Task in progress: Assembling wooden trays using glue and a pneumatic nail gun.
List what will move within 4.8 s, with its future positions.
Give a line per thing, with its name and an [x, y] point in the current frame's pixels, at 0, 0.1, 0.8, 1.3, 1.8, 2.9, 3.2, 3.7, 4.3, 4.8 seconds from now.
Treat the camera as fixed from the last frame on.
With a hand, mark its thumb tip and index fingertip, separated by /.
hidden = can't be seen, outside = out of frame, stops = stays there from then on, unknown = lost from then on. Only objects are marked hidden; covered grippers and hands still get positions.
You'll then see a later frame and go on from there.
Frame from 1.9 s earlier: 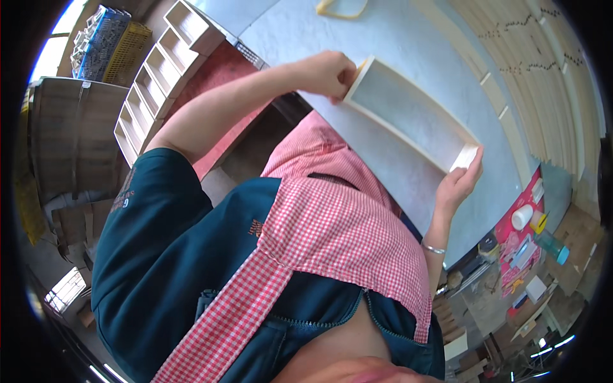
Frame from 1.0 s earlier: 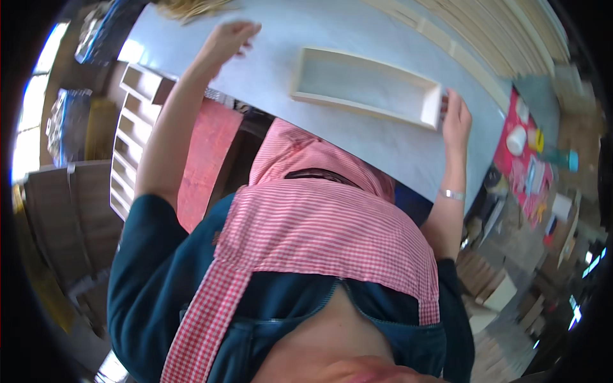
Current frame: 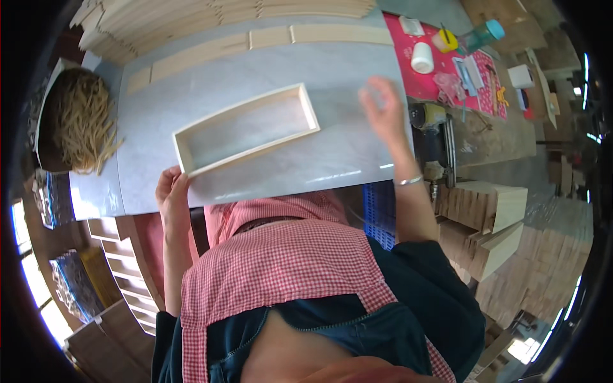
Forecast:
rectangular wooden tray frame: [246, 128] [247, 127] [246, 127] [246, 121] [248, 119] [240, 126] [245, 123] [254, 121] stops
white glue bottle with red nozzle: [422, 57] [424, 57] [437, 40] [294, 111] [246, 153] [246, 116] [283, 108] [338, 100] [370, 112] [340, 155]
left hand: [183, 176]/[184, 169] [183, 175]/[183, 167] [187, 173]/[185, 161] [210, 165]/[200, 153] stops
right hand: [370, 92]/[376, 84] [408, 68]/[422, 63] [433, 46]/[443, 52] [302, 119]/[315, 94] [247, 167]/[255, 129] [244, 130]/[252, 97] [277, 122]/[292, 89] [331, 112]/[356, 86] [361, 122]/[389, 101] [333, 170]/[355, 140]

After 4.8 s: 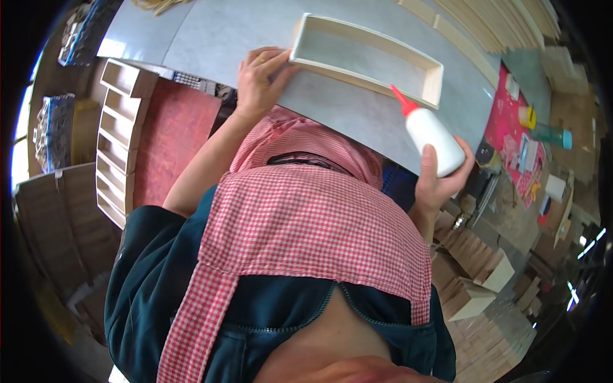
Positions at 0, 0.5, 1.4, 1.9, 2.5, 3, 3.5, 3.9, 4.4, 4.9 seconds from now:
white glue bottle with red nozzle: [432, 139] [358, 96] [402, 123] [446, 150] [514, 117] [504, 109] stops
thin wooden base panel: hidden hidden hidden hidden hidden hidden hidden [465, 309] [466, 301] [487, 311]
left hand: [293, 68]/[293, 50] [297, 70]/[295, 52] [294, 68]/[293, 51] [289, 70]/[287, 53] [278, 72]/[276, 38] [277, 66]/[280, 15] [283, 59]/[287, 11] [288, 63]/[290, 17] [284, 58]/[286, 14] [298, 60]/[298, 16]
right hand: [421, 147]/[452, 136] [348, 110]/[378, 85] [397, 133]/[431, 120] [439, 154]/[468, 152] [509, 120]/[518, 132] [506, 148]/[505, 153] [519, 260]/[515, 272] [485, 277]/[487, 276] [493, 259]/[492, 266] [508, 286]/[505, 276]

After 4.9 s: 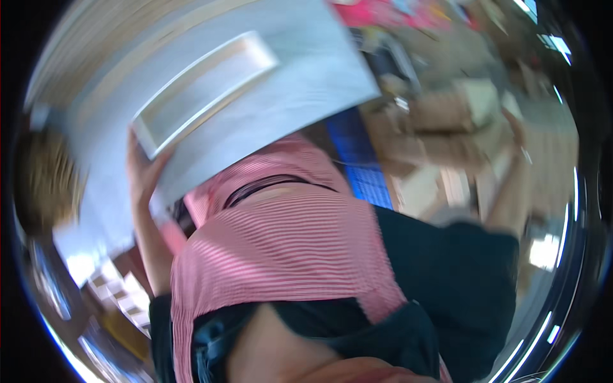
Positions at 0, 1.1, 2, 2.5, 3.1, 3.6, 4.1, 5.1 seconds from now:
rectangular wooden tray frame: [203, 92] [195, 112] [201, 118] [203, 117] [204, 117] [217, 108] stops
thin wooden base panel: [503, 134] [194, 74] [191, 92] [185, 95] [194, 93] [202, 91] [200, 92] [204, 87]
left hand: [170, 148]/[139, 122] [168, 158]/[150, 147] [161, 150]/[154, 149] [161, 152]/[154, 151] [159, 154]/[154, 154] [164, 167]/[152, 161] [160, 165]/[147, 162] [152, 165]/[145, 163]
right hand: [497, 100]/[486, 95] [217, 74]/[176, 63] [204, 105]/[171, 87] [203, 97]/[177, 75] [223, 99]/[221, 71] [351, 11]/[355, 2] outside [279, 66]/[287, 66]

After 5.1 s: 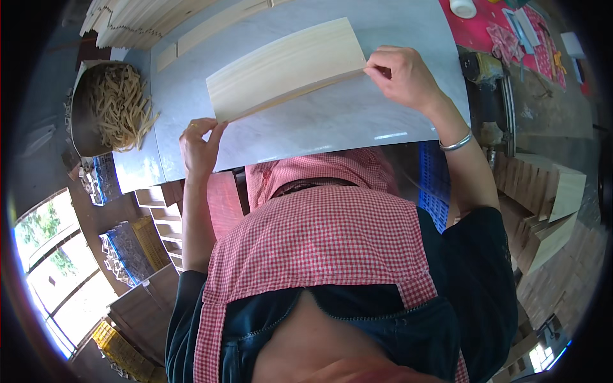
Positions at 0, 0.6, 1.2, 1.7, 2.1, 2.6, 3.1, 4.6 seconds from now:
rectangular wooden tray frame: [292, 97] [292, 97] hidden hidden hidden hidden hidden [325, 94]
thin wooden base panel: [287, 69] [290, 80] [286, 81] [284, 81] [283, 83] [284, 83] [287, 85] [302, 72]
yellow pneumatic nail gun: [482, 70] [482, 70] [482, 70] [482, 70] [482, 70] [498, 64] [435, 79] [394, 70]
left hand: [222, 127]/[216, 123] [206, 150]/[202, 149] [339, 91]/[322, 59] [352, 81]/[334, 53] [353, 83]/[333, 57] [354, 80]/[339, 49] [357, 83]/[342, 58] [288, 106]/[269, 81]
right hand: [374, 68]/[382, 71] [359, 47]/[360, 46] [376, 84]/[373, 77] [378, 85]/[378, 85] [417, 79]/[423, 63] [492, 94]/[506, 91] [424, 116]/[434, 111] [383, 112]/[397, 114]

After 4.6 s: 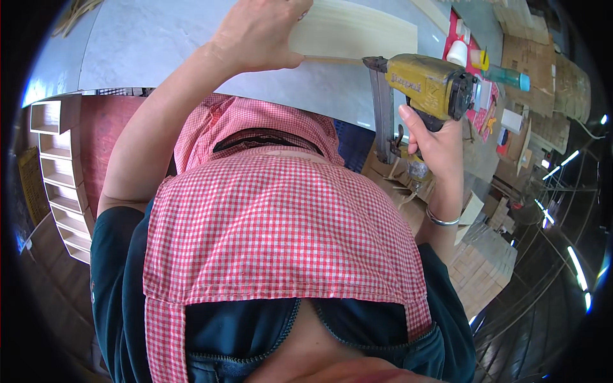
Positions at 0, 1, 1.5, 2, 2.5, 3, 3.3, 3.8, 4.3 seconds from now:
rectangular wooden tray frame: [340, 60] [302, 38] [300, 36] [210, 25] [226, 44] [226, 49] [224, 50] [235, 53] [236, 53]
thin wooden base panel: [340, 31] [361, 21] [360, 18] outside [254, 17] [254, 25] [253, 25] [260, 28] [261, 28]
yellow pneumatic nail gun: [426, 86] [401, 74] [393, 67] [414, 74] [360, 88] [327, 95] [330, 93] [357, 49] [356, 44]
left hand: [298, 49]/[297, 15] [300, 54]/[310, 18] [300, 51]/[305, 11] [243, 94]/[234, 59] outside outside outside outside outside
right hand: [403, 109]/[407, 114] [385, 114]/[387, 94] [370, 109]/[376, 100] [395, 112]/[403, 91] [347, 126]/[358, 95] [311, 132]/[324, 101] [312, 128]/[324, 98] [349, 95]/[355, 68] [353, 94]/[359, 74]

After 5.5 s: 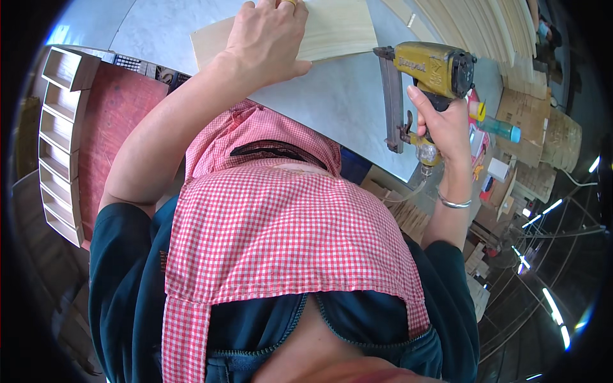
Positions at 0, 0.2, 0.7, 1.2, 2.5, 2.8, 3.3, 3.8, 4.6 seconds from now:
rectangular wooden tray frame: hidden hidden hidden hidden [216, 67] [216, 65] [241, 46] [171, 38] [41, 127]
thin wooden base panel: [292, 36] [293, 38] [286, 38] [283, 37] [256, 34] [246, 27] [228, 23] [173, 38] [41, 127]
yellow pneumatic nail gun: [431, 70] [432, 71] [396, 76] [392, 70] [299, 67] [273, 56] [428, 50] [451, 148] [450, 148]
left hand: [312, 69]/[300, 18] [316, 69]/[303, 16] [290, 67]/[276, 11] [292, 73]/outside [246, 94]/[195, 21] [249, 95]/[193, 21] [197, 76]/[162, 47] [141, 119]/[155, 114] [74, 132]/[74, 128]
right hand: [411, 92]/[414, 96] [411, 92]/[414, 96] [379, 106]/[383, 103] [371, 106]/[378, 102] [280, 125]/[290, 92] [257, 103]/[279, 84] [396, 82]/[404, 79] [437, 154]/[449, 154] [448, 161]/[458, 169]

